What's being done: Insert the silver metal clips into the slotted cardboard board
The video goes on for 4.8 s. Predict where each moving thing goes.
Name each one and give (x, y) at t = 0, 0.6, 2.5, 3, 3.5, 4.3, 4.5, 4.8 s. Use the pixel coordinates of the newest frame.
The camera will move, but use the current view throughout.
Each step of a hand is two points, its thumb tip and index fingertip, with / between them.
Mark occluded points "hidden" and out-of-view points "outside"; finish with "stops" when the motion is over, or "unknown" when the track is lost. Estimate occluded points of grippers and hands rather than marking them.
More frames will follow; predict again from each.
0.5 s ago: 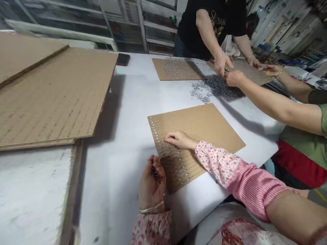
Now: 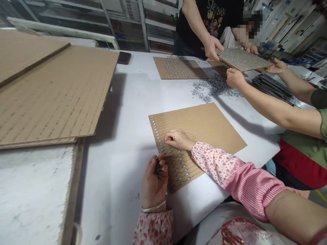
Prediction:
brown cardboard sheet: (65, 97) (65, 97) (100, 80) (269, 76) (257, 111) stops
handful of silver metal clips: (158, 168) (164, 167) (147, 173) (147, 171) (161, 168) (161, 164) (159, 161) (158, 164)
left hand: (156, 161)/(156, 158) (162, 158)/(162, 153) (142, 163)/(140, 164) (143, 162)/(141, 160) (161, 155)/(160, 158) (161, 158)/(161, 151) (156, 154)/(157, 150) (157, 156)/(156, 152)
right hand: (166, 142)/(167, 142) (168, 145)/(168, 146) (221, 92)/(214, 100) (247, 115)/(249, 119) (250, 124)/(239, 129) (175, 134)/(178, 137) (172, 138)/(174, 139) (172, 140)/(176, 141)

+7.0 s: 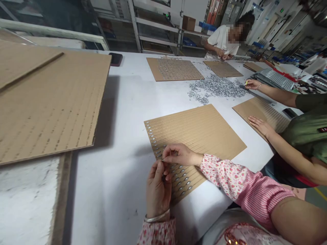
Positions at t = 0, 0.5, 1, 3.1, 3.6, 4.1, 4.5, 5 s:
handful of silver metal clips: (163, 177) (159, 175) (162, 175) hidden hidden hidden (154, 177) (156, 177)
right hand: (164, 158)/(166, 157) (172, 142)/(170, 142) (170, 142)/(173, 143) (286, 131)/(282, 131) (220, 138)/(214, 132) (180, 130)/(182, 132) (171, 138)/(170, 140) (168, 140)/(168, 140)

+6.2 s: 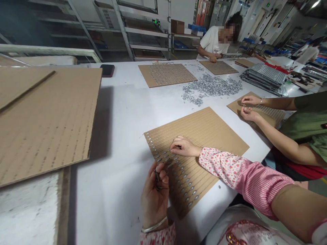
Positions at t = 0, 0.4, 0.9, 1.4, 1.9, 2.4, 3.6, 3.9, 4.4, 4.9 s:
left hand: (156, 173)/(156, 165) (168, 169)/(165, 166) (155, 173)/(154, 165) (158, 171)/(157, 168) (161, 169)/(160, 169) (158, 172)/(158, 170) (161, 170)/(160, 160) (159, 172)/(156, 162) (152, 174)/(151, 171) (153, 172)/(155, 164)
right hand: (170, 151)/(172, 150) (168, 169)/(168, 165) (163, 146)/(166, 145) (164, 150)/(164, 151) (161, 161)/(161, 160) (170, 145)/(170, 147) (162, 170)/(161, 168) (162, 161)/(161, 160) (161, 148)/(164, 148) (162, 147)/(163, 147)

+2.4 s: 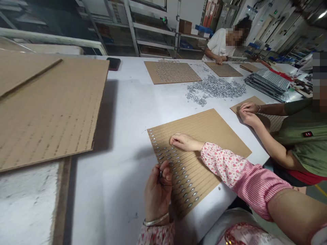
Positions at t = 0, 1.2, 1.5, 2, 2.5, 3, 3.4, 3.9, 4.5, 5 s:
handful of silver metal clips: (162, 176) (164, 179) (160, 179) (157, 181) (157, 181) (160, 183) (152, 185) (156, 173) stops
left hand: (159, 168)/(159, 167) (163, 166)/(162, 157) (160, 168)/(158, 159) (153, 171)/(152, 167) (155, 168)/(156, 160) (147, 169)/(157, 159) (140, 171)/(148, 164) (149, 173)/(150, 165) (150, 172)/(152, 165) (153, 170)/(153, 167)
right hand: (173, 143)/(172, 145) (163, 167)/(163, 165) (164, 158)/(163, 157) (163, 145)/(165, 146) (164, 145)/(165, 144) (161, 172)/(161, 170) (168, 141)/(167, 144) (170, 140)/(171, 143) (163, 149)/(164, 149) (169, 142)/(170, 141)

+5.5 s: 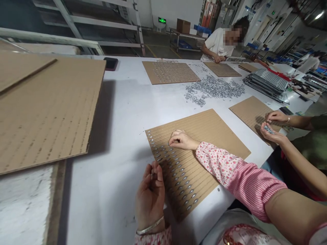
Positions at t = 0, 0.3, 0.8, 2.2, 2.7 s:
handful of silver metal clips: (154, 175) (157, 175) (155, 184) hidden (147, 174)
left hand: (152, 176)/(149, 166) (156, 173)/(152, 162) (149, 171)/(151, 163) (132, 179)/(144, 165) (137, 176)/(143, 167)
right hand: (168, 146)/(169, 144) (166, 149)/(167, 148) (158, 155)/(159, 156) (153, 182)/(151, 181) (166, 141)/(165, 141)

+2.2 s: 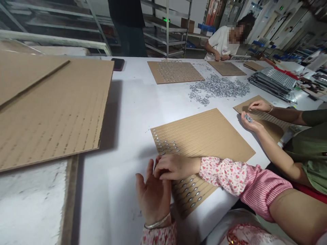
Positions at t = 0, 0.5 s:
right hand: (159, 178)/(157, 177) (171, 139)/(170, 139)

